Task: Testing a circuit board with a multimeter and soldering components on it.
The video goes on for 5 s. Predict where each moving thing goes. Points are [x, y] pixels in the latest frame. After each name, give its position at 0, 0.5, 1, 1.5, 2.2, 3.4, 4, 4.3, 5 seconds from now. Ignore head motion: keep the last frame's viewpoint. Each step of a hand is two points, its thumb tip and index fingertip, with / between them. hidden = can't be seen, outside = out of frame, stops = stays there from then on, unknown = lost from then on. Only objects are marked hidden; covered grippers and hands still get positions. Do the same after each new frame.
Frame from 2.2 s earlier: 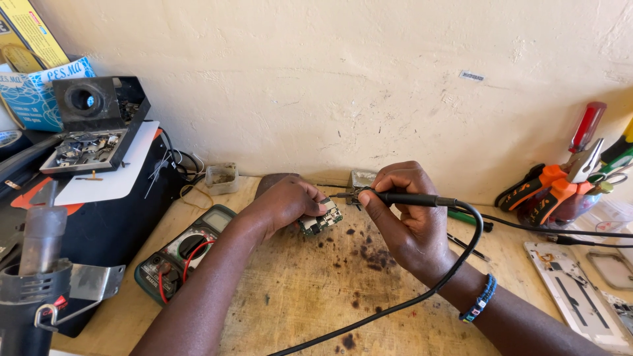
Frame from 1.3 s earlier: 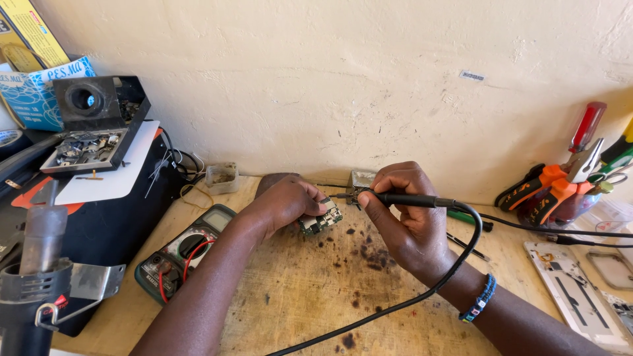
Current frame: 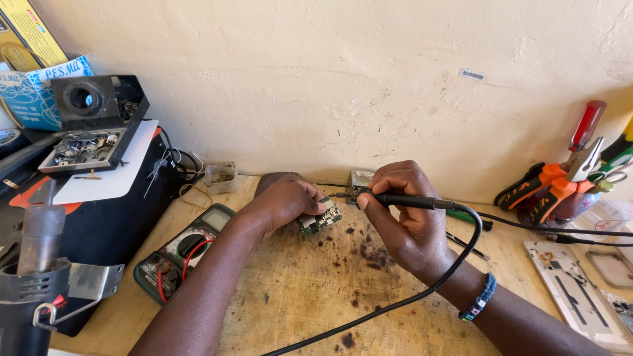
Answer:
small green circuit board: [319, 216] [319, 216] [320, 216] [320, 217] [320, 218] [320, 219] [320, 218] [320, 219] [280, 170]
left hand: [321, 208]/[323, 206] [323, 208]/[324, 206] [322, 209]/[325, 209] [321, 206]/[327, 205] [325, 212]/[329, 209] [325, 210]/[328, 206] [325, 213]/[329, 208] [324, 211]/[326, 205] [284, 165]/[283, 154]

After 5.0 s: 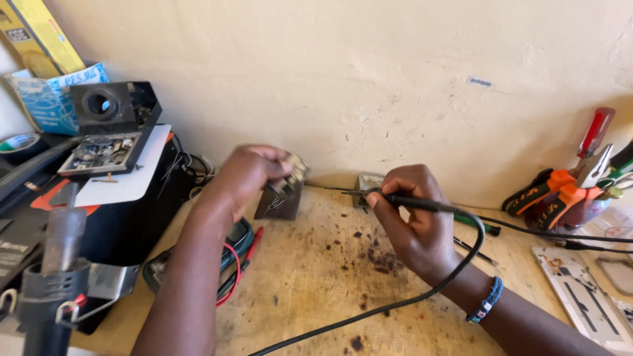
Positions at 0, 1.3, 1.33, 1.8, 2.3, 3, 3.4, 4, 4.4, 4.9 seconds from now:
small green circuit board: [289, 174] [311, 192] [312, 192] [316, 196] [315, 197] [324, 217] [353, 243] stops
black corded soldering iron: [400, 200] [389, 161] [389, 161] [388, 163] [386, 164] [403, 144] [380, 126] [35, 33] [57, 92] [61, 117]
left hand: [293, 170]/[291, 159] [320, 189]/[319, 176] [321, 188]/[321, 176] [323, 192]/[329, 176] [324, 192]/[329, 172] [333, 209]/[344, 197] [358, 229]/[368, 234] [353, 226]/[361, 226] [353, 222]/[361, 216] [362, 225]/[370, 219]
right hand: [373, 190]/[388, 190] [367, 159]/[373, 163] [367, 160]/[373, 164] [366, 160]/[373, 167] [363, 160]/[370, 167] [379, 140]/[383, 146] [345, 127]/[360, 131] outside/[23, 63] [42, 108]/[51, 94] [281, 149]/[272, 140]

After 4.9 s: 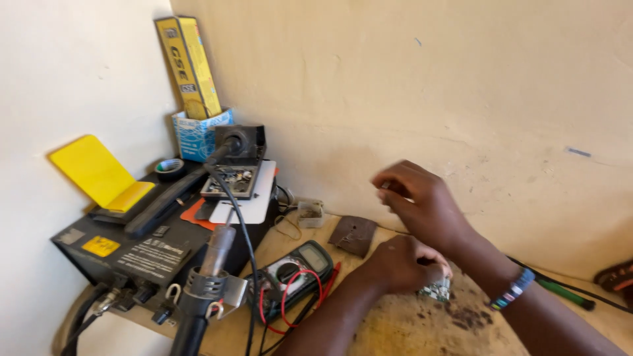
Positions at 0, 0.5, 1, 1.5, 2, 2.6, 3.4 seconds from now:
small green circuit board: [435, 286] [421, 248] [418, 247] [419, 245] [420, 259] [416, 299] hidden
left hand: [450, 273]/[454, 268] [426, 231]/[430, 224] [434, 224]/[432, 218] [435, 224]/[434, 216] [438, 234]/[438, 225] [498, 245]/[497, 241] outside
right hand: [381, 193]/[374, 185] [450, 240]/[442, 231] [439, 245]/[431, 241] [437, 245]/[430, 242] [431, 253]/[425, 239] [427, 280]/[429, 275] [431, 266]/[424, 266]

